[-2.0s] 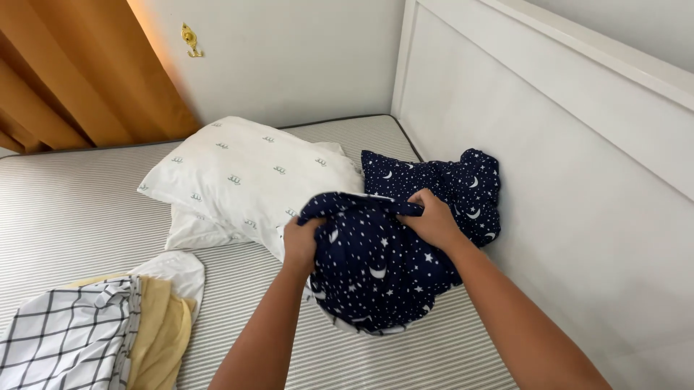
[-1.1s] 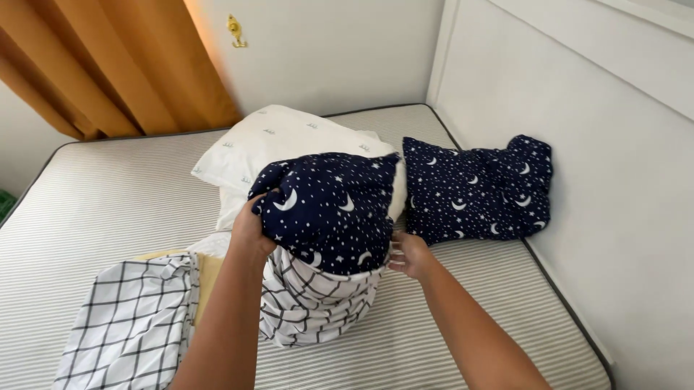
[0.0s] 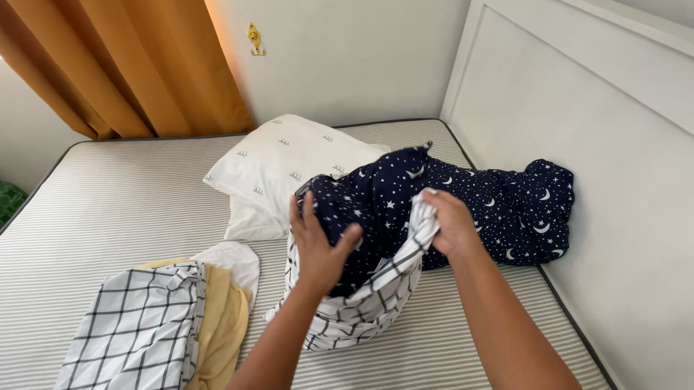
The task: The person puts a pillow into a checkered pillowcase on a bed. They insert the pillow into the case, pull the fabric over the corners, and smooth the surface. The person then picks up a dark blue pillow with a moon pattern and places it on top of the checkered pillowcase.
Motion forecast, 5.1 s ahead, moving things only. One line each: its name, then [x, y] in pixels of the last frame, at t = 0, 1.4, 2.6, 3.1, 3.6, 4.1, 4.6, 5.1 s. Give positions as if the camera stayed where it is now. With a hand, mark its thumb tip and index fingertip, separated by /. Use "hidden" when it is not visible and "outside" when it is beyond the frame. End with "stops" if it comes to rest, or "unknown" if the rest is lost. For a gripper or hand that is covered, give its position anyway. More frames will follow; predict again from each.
navy moon-and-star pillow: [360, 222] [373, 216] [355, 218] [336, 230] [356, 233] [365, 227] [374, 222] [383, 215]
white checkered pillowcase: [358, 300] [363, 291] [356, 294] [355, 301] [363, 298] [358, 254] [351, 267] [351, 275]
left hand: [353, 225]/[302, 196] [338, 257]/[345, 245] [372, 273]/[369, 254] [374, 249]/[382, 234] [321, 292]/[315, 277] [272, 189]/[265, 172] [338, 269]/[346, 230] [332, 252]/[328, 249]
right hand: [422, 194]/[416, 195] [449, 193]/[455, 204] [429, 162]/[428, 158] [387, 209]/[371, 203] [415, 251]/[417, 244] [437, 205]/[447, 189] [458, 191]/[461, 175] [391, 263]/[422, 222]

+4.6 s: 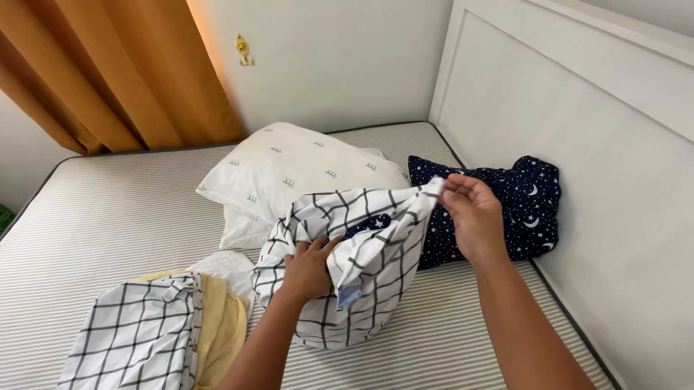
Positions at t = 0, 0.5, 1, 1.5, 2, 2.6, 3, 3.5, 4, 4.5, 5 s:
navy moon-and-star pillow: [368, 225] [377, 218] hidden hidden hidden [317, 324] [329, 285] [303, 299] [294, 320] [286, 341] [268, 342]
white checkered pillowcase: [347, 271] [348, 279] [362, 288] [433, 248] [432, 296] [410, 321] [390, 327] [386, 338] [379, 348] [384, 358] [379, 358]
left hand: [335, 274]/[341, 235] [328, 258]/[325, 254] [339, 217]/[330, 203] [335, 186]/[338, 183] [336, 217]/[346, 214] [315, 265]/[329, 232] [306, 259]/[321, 238] [295, 269]/[299, 243] [299, 310]/[287, 281] [349, 337]/[304, 320] [305, 324]/[299, 319]
right hand: [448, 192]/[451, 176] [386, 266]/[416, 224] [408, 224]/[415, 203] [469, 175]/[490, 170] [357, 310]/[369, 289] [342, 301]/[361, 280] [408, 247]/[395, 243] [331, 301]/[344, 265] [321, 338]/[344, 294] [389, 346]/[402, 301] [377, 357]/[408, 319]

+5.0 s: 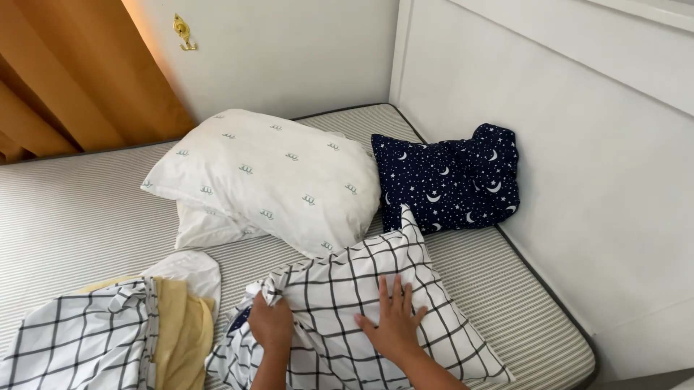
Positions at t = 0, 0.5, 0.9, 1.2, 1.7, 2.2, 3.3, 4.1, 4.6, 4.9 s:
white checkered pillowcase: [358, 320] [323, 313] [329, 305] [340, 300] [332, 289] [333, 291] [314, 323] [328, 322] [317, 327] [320, 321]
left hand: [279, 298]/[272, 295] [313, 321]/[298, 299] [351, 312]/[327, 282] [339, 306]/[322, 272] [344, 300]/[327, 260] [327, 293]/[313, 269] [241, 333]/[222, 320] [262, 322]/[237, 298] [257, 312]/[237, 285] [246, 305]/[220, 294]
right hand: [355, 318]/[382, 278] [323, 333]/[339, 293] [351, 322]/[370, 284] [351, 310]/[377, 274] [346, 298]/[349, 264] [360, 266]/[382, 254] [346, 300]/[358, 278] [280, 351]/[291, 298] [276, 319]/[288, 282] [275, 317]/[284, 279]

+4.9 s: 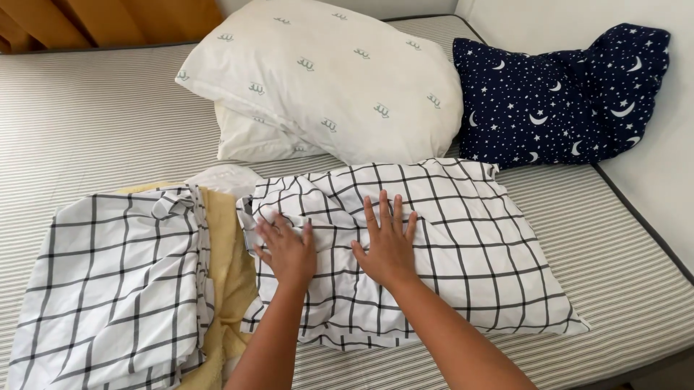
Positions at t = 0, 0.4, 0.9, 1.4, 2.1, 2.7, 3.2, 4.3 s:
white checkered pillowcase: [407, 255] [411, 255] [411, 255] [404, 258] [404, 260] [407, 260] [396, 258] [448, 232]
left hand: [311, 227]/[280, 211] [309, 241]/[304, 241] [329, 250]/[322, 240] [308, 264]/[268, 246] [257, 259]/[252, 253] [316, 242]/[333, 240] [280, 250]/[274, 244] [398, 188]/[395, 165]
right hand: [352, 244]/[368, 198] [347, 243]/[356, 197] [323, 240]/[337, 222] [313, 239]/[321, 240] [344, 216]/[337, 221] [316, 230]/[311, 227] [286, 279]/[281, 246] [476, 232]/[507, 185]

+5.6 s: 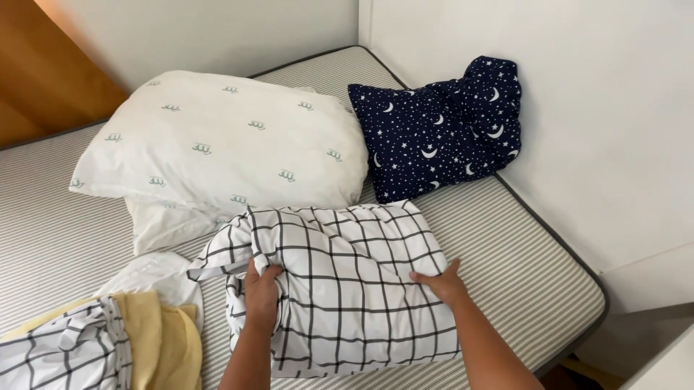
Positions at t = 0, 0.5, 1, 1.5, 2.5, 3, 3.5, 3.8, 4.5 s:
white checkered pillowcase: [342, 287] [401, 258] [456, 254] [433, 269] stops
left hand: [278, 269]/[275, 249] [348, 269]/[344, 254] [446, 265]/[409, 238] [458, 251]/[423, 209] [388, 213]/[356, 159] [424, 145]/[395, 86] [425, 117]/[398, 71] [430, 118]/[403, 78] [425, 134]/[389, 115]
right hand: [412, 274]/[458, 258] [504, 229]/[515, 212] [536, 236]/[552, 202] [507, 259]/[518, 209] [440, 239]/[457, 177] [470, 170]/[486, 118] [465, 133]/[472, 90] [464, 131]/[472, 89] [456, 137]/[461, 99]

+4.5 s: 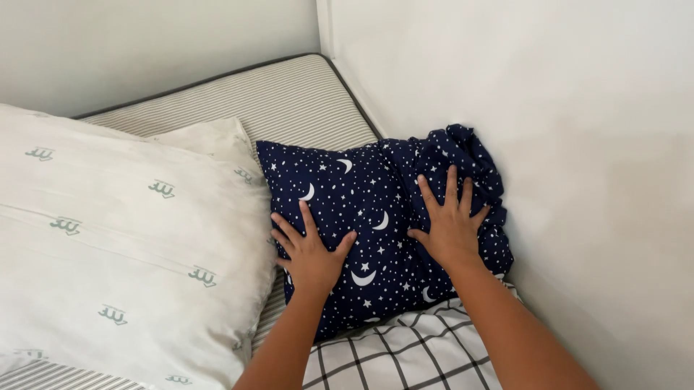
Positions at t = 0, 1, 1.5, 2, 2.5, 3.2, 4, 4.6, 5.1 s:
navy moon-and-star pillow: [380, 227] [250, 303] outside outside outside outside stops
left hand: [357, 233]/[301, 200] [101, 355]/[74, 323] outside outside outside unknown
right hand: [409, 237]/[420, 177] [384, 299]/[383, 283] outside outside outside unknown

